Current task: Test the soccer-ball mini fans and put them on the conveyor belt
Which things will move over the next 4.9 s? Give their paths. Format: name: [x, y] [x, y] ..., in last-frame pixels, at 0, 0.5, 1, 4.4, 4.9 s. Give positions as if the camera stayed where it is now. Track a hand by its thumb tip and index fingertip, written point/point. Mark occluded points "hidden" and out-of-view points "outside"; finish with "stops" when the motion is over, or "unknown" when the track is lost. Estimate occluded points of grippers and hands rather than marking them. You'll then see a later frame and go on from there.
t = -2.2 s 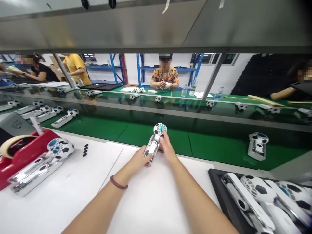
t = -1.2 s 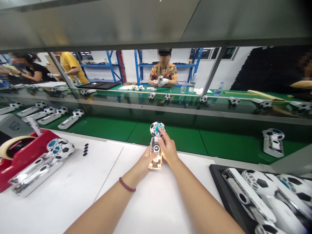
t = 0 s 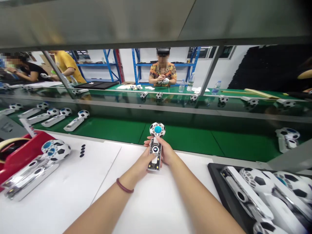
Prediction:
soccer-ball mini fan: [156, 146] [158, 148] [159, 149] [193, 125] [193, 125]
left hand: [159, 152]/[159, 145] [160, 158]/[161, 148] [161, 161]/[161, 150] [157, 152]/[159, 151] [149, 142]/[151, 142]

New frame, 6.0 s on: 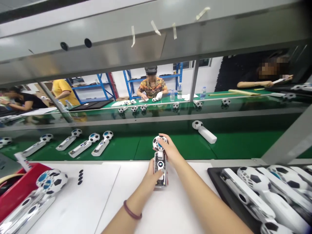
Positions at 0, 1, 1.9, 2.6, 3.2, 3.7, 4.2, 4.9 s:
soccer-ball mini fan: [160, 161] [159, 159] [159, 160] [160, 160] [158, 161] [168, 146] [178, 132] [209, 136]
soccer-ball mini fan: [102, 143] [102, 143] [102, 143] [102, 143] [102, 143] [102, 143] [102, 143] [141, 143]
soccer-ball mini fan: [84, 145] [84, 145] [84, 145] [84, 145] [84, 145] [84, 145] [84, 145] [131, 142]
left hand: [166, 169]/[160, 160] [163, 166]/[157, 155] [164, 170]/[159, 158] [164, 172]/[160, 159] [165, 173]/[159, 156] [147, 156]/[148, 154] [147, 150]/[138, 142] [137, 153]/[134, 147]
right hand: [158, 138]/[159, 134] [155, 153]/[150, 151] [154, 153]/[151, 153] [155, 154]/[153, 154] [156, 155]/[154, 155] unknown

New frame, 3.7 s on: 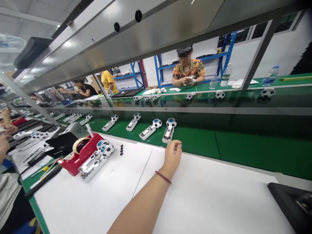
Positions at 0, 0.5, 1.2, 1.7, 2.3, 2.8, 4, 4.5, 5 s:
soccer-ball mini fan: [225, 141] [247, 124] outside stops
soccer-ball mini fan: [169, 130] [169, 130] [180, 131] [222, 120] hidden [229, 141] [214, 148] [206, 151] [211, 152]
soccer-ball mini fan: [150, 129] [150, 129] [168, 128] [205, 102] hidden hidden [190, 154] [187, 156] [190, 156]
left hand: [181, 146]/[182, 144] [179, 140]/[169, 130] [168, 140]/[165, 134] [187, 140]/[184, 131] [193, 131]/[173, 114] [188, 134]/[169, 116] [183, 153]/[181, 145] stops

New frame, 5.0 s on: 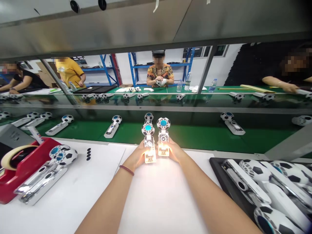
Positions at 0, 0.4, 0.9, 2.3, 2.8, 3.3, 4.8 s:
soccer-ball mini fan: [163, 137] [163, 137] [163, 137] hidden [211, 108] [180, 123] [183, 126]
soccer-ball mini fan: [149, 143] [149, 143] [149, 143] hidden hidden [134, 118] hidden
soccer-ball mini fan: [149, 119] [149, 119] [149, 119] [149, 119] [149, 119] [149, 119] [164, 126]
soccer-ball mini fan: [113, 126] [113, 126] [113, 126] [113, 126] [113, 126] [113, 126] [134, 129]

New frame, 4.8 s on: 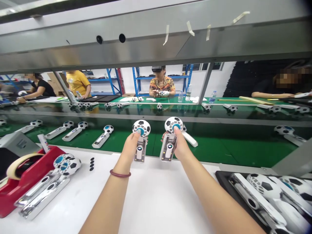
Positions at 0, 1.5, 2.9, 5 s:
soccer-ball mini fan: [171, 138] [167, 147] [167, 148] hidden
soccer-ball mini fan: [141, 140] [152, 147] [153, 147] [131, 140]
left hand: [141, 130]/[145, 135] [156, 156]/[155, 145] [157, 157]/[156, 147] [136, 142]/[132, 136]
right hand: [174, 127]/[167, 131] [164, 154]/[164, 146] [164, 156]/[164, 147] unknown

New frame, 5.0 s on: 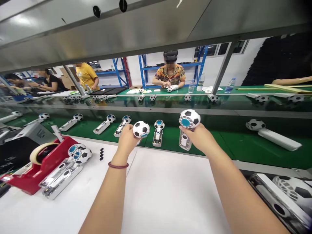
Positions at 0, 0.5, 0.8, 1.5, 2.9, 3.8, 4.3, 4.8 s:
soccer-ball mini fan: [158, 133] [158, 133] [166, 133] [206, 137] [188, 149] stops
soccer-ball mini fan: [138, 132] [143, 126] stops
soccer-ball mini fan: [122, 125] [122, 125] [131, 125] hidden [168, 158] [171, 158] stops
left hand: [143, 134]/[138, 128] [132, 125]/[132, 121] [133, 129]/[130, 129] [147, 119]/[160, 126] [161, 158]/[159, 148] [163, 158]/[160, 145] stops

